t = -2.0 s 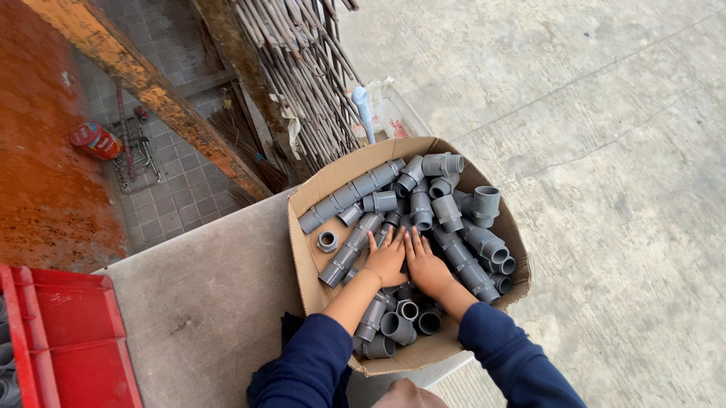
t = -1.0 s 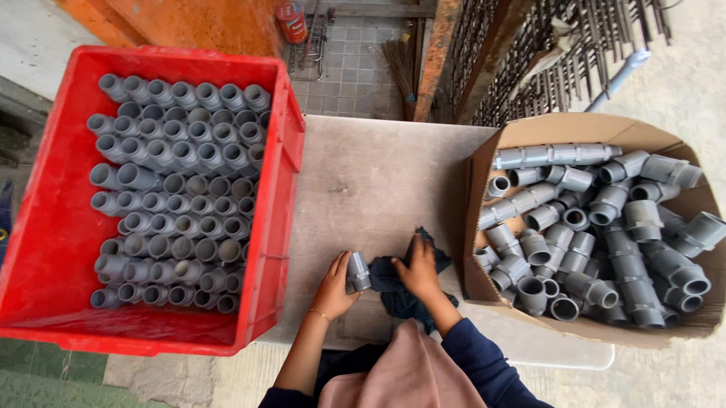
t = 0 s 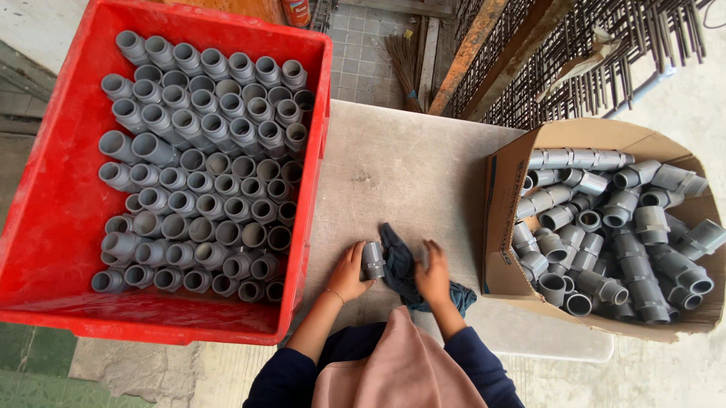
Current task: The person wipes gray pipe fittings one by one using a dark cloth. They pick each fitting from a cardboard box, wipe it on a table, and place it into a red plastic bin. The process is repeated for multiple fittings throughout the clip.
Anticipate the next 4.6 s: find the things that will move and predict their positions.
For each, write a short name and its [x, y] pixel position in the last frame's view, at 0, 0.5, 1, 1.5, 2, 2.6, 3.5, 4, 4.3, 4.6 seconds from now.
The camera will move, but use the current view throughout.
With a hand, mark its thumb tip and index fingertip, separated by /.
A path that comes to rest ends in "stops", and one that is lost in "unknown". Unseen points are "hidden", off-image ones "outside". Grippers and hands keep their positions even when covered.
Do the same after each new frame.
dark cloth: [411, 272] [410, 274] [423, 261] [435, 259] [459, 258] [424, 250] stops
right hand: [417, 260]/[424, 239] [417, 269]/[419, 260] [395, 280]/[414, 252] [431, 264]/[443, 250] [460, 240]/[466, 228] [387, 267]/[395, 248] [398, 268]/[387, 249] [401, 281]/[386, 264] [382, 274]/[370, 255] [379, 271]/[365, 250]

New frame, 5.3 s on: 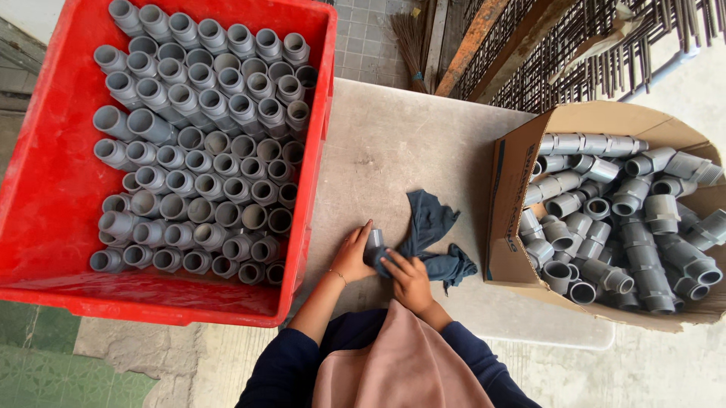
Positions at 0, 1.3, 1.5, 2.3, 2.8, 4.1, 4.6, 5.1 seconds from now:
right hand: [395, 272]/[379, 258] [385, 255]/[384, 251] [373, 254]/[382, 252] [380, 263]/[374, 249] [381, 260]/[374, 247] [389, 252]/[383, 238] [376, 270]/[365, 259] [381, 264]/[366, 252]

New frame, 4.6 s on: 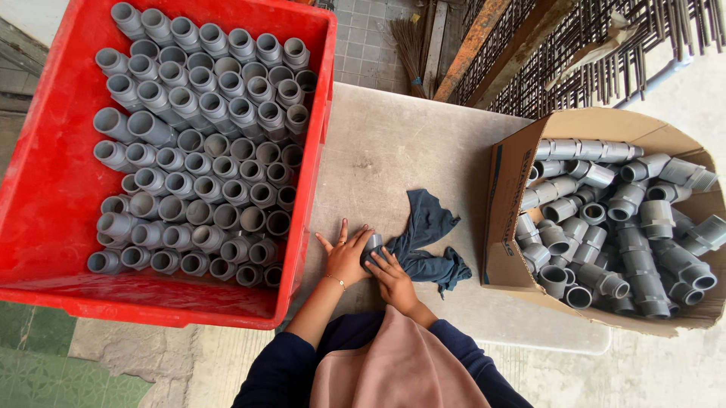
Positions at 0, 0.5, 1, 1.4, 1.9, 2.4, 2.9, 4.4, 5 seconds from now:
right hand: [375, 273]/[364, 262] [379, 267]/[365, 255] [385, 260]/[379, 245] [386, 259]/[381, 244] [388, 251]/[382, 235] [375, 260]/[364, 246] [388, 258]/[380, 245] [388, 258]/[375, 245] [381, 278]/[365, 268]

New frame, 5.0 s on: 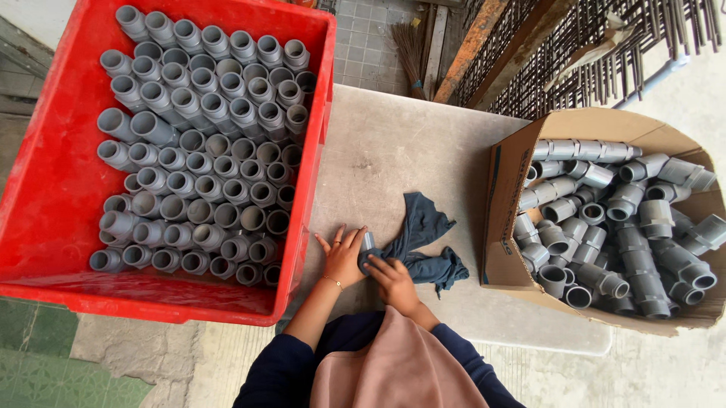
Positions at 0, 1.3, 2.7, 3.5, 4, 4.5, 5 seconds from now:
gray pipe fitting: [368, 248] [360, 249] [88, 120] [79, 110] [90, 111] stops
left hand: [365, 268]/[366, 228] [376, 271]/[352, 233] [89, 137]/[80, 96] [76, 143]/[90, 115] [81, 139]/[92, 112] [186, 188]/[200, 159] [426, 205]/[451, 177]
right hand: [378, 275]/[362, 265] [392, 271]/[377, 255] [89, 139]/[71, 91] [101, 144]/[80, 104] [103, 145]/[86, 102] [210, 195]/[196, 154] [434, 211]/[440, 169]

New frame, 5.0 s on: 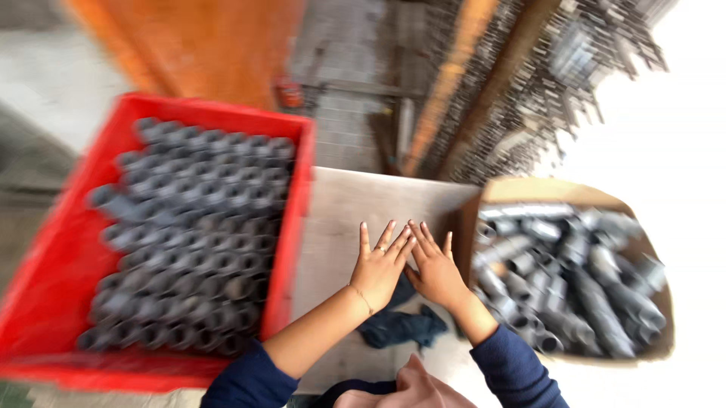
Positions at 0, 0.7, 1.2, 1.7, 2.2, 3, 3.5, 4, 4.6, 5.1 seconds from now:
dark cloth: [402, 320] [402, 320] [402, 320] [402, 320] [394, 309] [410, 303] stops
gray pipe fitting: [524, 289] [524, 289] [532, 286] [518, 265] [347, 302] [361, 314] [360, 319] [356, 318] stops
left hand: [397, 264]/[415, 239] [516, 304]/[532, 272] [535, 300]/[533, 251] [509, 290]/[524, 230] [354, 321]/[332, 272] [363, 340]/[353, 288] [362, 341]/[353, 291] [365, 338]/[350, 288] [358, 338]/[351, 299] [358, 342]/[350, 293]
right hand: [406, 270]/[406, 233] [537, 313]/[529, 273] [543, 302]/[529, 270] [521, 288]/[525, 238] [390, 278]/[411, 261] [375, 325]/[368, 307] [378, 307]/[374, 295] [376, 312]/[371, 298] [367, 319]/[361, 304] [371, 317]/[365, 301]

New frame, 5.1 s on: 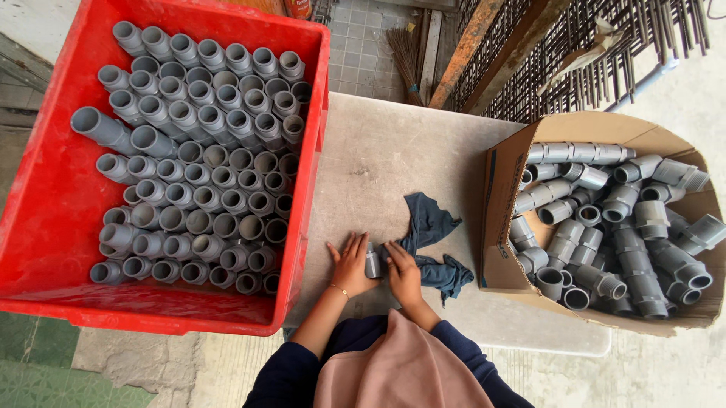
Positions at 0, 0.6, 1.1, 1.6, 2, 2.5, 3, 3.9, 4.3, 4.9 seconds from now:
right hand: [390, 258]/[384, 242] [385, 264]/[378, 249] [387, 265]/[380, 248] [375, 266]/[367, 252] [379, 261]/[370, 245] [389, 259]/[383, 245] [389, 264]/[384, 251] [381, 262]/[374, 247] [388, 261]/[382, 248] [367, 274]/[360, 262]

